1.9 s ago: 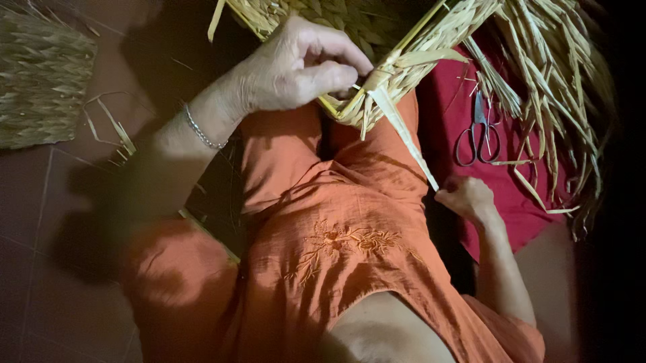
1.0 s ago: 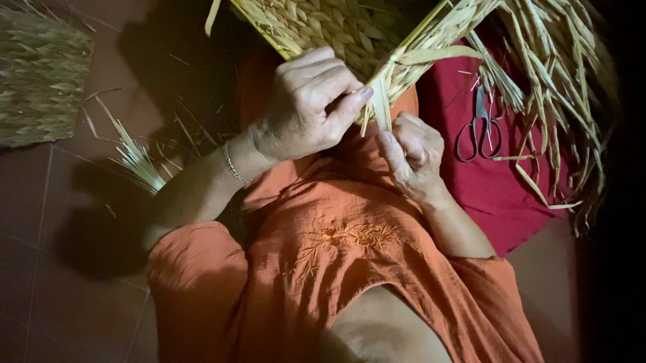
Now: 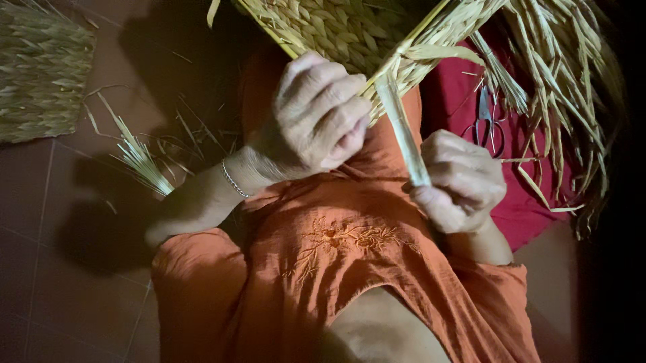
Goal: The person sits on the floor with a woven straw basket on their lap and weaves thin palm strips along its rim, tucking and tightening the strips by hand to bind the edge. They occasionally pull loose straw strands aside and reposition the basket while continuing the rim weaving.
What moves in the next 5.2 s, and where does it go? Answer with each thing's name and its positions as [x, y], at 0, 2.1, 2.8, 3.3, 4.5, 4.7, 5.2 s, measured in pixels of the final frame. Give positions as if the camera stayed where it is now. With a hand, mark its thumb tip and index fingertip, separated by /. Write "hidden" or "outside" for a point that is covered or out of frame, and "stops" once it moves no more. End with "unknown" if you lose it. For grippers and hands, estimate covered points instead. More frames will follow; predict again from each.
woven straw basket: [363, 35] [368, 32] [384, 37] [384, 37] [382, 39] [383, 40] [369, 43]
flat palm binding strip: [402, 131] [313, 43] [320, 130] [322, 141] [397, 127] [409, 141] [401, 144]
left hand: [366, 108]/[370, 99] outside [347, 72]/[342, 61] [358, 82]/[350, 72] [363, 84]/[363, 80] [359, 87]/[364, 78] [356, 92]/[352, 92]
right hand: [413, 188]/[418, 182] [372, 106]/[379, 94] [374, 108]/[379, 99] [379, 101]/[382, 89] [441, 163]/[441, 166] [470, 202]/[473, 202] [437, 208]/[438, 193]

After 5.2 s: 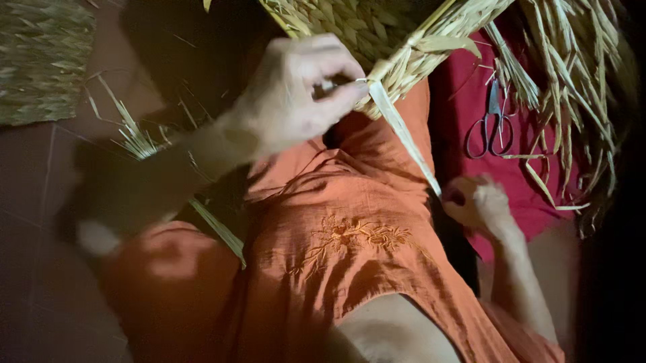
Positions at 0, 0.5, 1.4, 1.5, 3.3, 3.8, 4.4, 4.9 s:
woven straw basket: [378, 30] [372, 32] [373, 33] [372, 33] [378, 28] [382, 28] [390, 29] [396, 27]
flat palm binding strip: [406, 136] [377, 112] [400, 117] [397, 124] [303, 40] [311, 39] [315, 99] [327, 107]
left hand: [363, 82]/[359, 82] [359, 90]/[355, 71] [364, 99]/[359, 84] [363, 97]/[359, 82] unknown
right hand: [440, 202]/[441, 188] [374, 140]/[388, 152] [414, 150]/[421, 163] [404, 165]/[411, 177] [361, 100]/[376, 85] [366, 97]/[378, 79] [372, 103]/[381, 87] [371, 101]/[380, 82]

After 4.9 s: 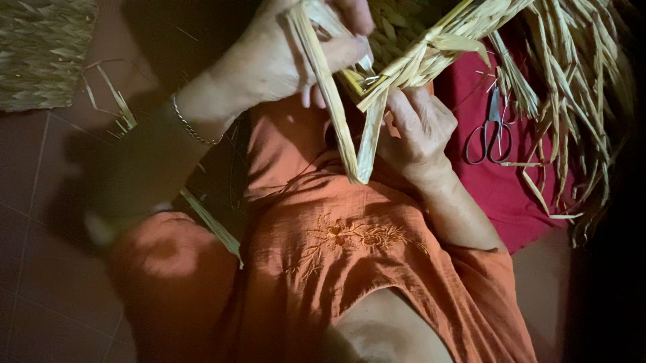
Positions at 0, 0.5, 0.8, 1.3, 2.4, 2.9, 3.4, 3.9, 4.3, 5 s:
woven straw basket: [404, 30] [408, 31] [414, 30] [408, 30] [398, 34] [388, 36] [386, 35] [389, 37] [390, 36] [401, 25]
flat palm binding strip: [333, 106] [363, 101] [351, 106] [371, 101] [405, 143] [389, 110] [378, 120] [386, 121] [323, 144] [279, 131]
left hand: [367, 46]/[367, 35] [372, 68]/[371, 59] [369, 69]/[383, 57] [379, 77]/[372, 67] [370, 92]/[363, 88] [377, 109]/[371, 64] [370, 104]/[380, 74] [377, 130]/[371, 87] [361, 89]/[364, 75] [358, 45]/[334, 29]
right hand: [375, 103]/[386, 85] [381, 107]/[397, 83] [380, 101]/[404, 76] [384, 95]/[399, 81] [435, 192]/[437, 186] [396, 133]/[399, 124] [374, 136]/[390, 152] [378, 135]/[382, 153] [350, 175]/[376, 168] [369, 107]/[445, 62]

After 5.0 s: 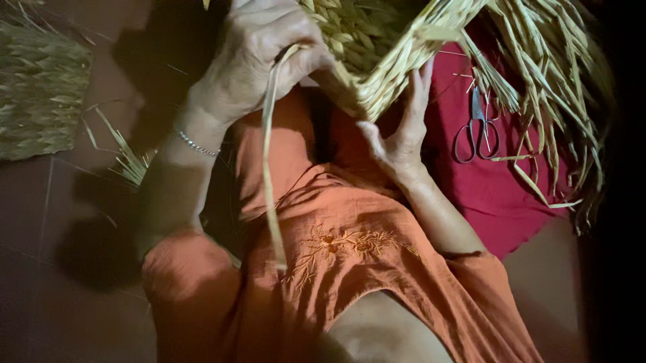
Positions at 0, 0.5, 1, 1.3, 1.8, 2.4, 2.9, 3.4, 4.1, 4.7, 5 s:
woven straw basket: [373, 40] [280, 7] [311, 28] [302, 21] [301, 9] [298, 12] [301, 27] [305, 31] [305, 27] [304, 20] [296, 21]
flat palm binding strip: [268, 151] [365, 124] outside outside outside outside outside [433, 1] [448, 1] [409, 95] [411, 104]
left hand: [334, 63]/[310, 51] outside outside outside unknown
right hand: [356, 118]/[421, 69] [424, 62]/[452, 25] [424, 39]/outside [448, 20]/outside [441, 17]/outside [435, 24]/outside [430, 31]/outside [420, 31]/[460, 23] [419, 27]/[449, 13] [420, 158]/[426, 153] [415, 162]/[422, 152]

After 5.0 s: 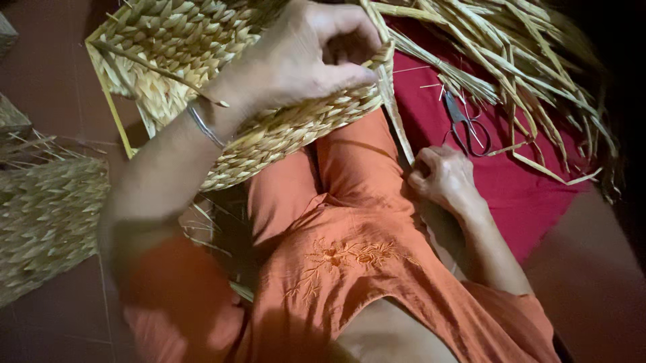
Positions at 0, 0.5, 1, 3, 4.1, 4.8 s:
woven straw basket: [252, 101] [236, 83] [234, 81] [262, 95] [265, 100] [266, 94]
flat palm binding strip: [396, 116] [370, 81] [374, 98] [357, 33] [354, 35] [357, 49]
left hand: [371, 69]/[371, 51] [357, 71]/[340, 70] [367, 69]/[355, 67] outside/[332, 7] [371, 59]/[374, 37] [362, 33]/[362, 42]
right hand: [416, 170]/[420, 159] [368, 97]/[374, 109] [365, 112]/[370, 126] [374, 72]/[373, 57] [380, 78]/[380, 60] [382, 103]/[392, 103]

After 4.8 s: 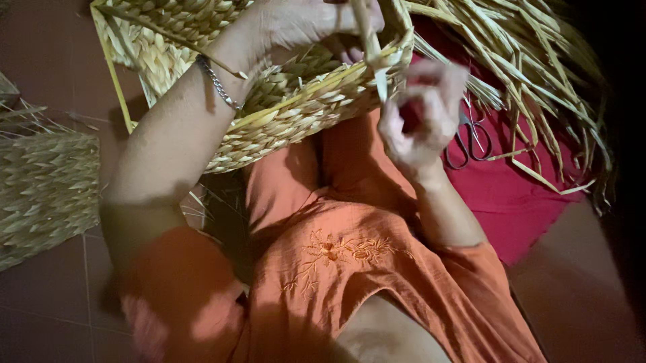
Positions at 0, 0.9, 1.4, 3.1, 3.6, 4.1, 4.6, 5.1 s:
woven straw basket: [273, 81] [278, 105] [259, 96] [278, 71] [278, 73] [279, 75] [284, 79] [283, 80]
flat palm binding strip: [369, 42] [382, 92] [396, 87] outside outside outside stops
left hand: [376, 26]/[375, 36] [313, 112]/[300, 64] [346, 53]/[331, 26] outside unknown
right hand: [389, 100]/[400, 100] [374, 122]/[368, 98] [394, 55]/[380, 56] [389, 36]/outside [385, 31]/[390, 13] [388, 31]/[392, 14] [391, 31]/[391, 12] [392, 35]/[400, 11]

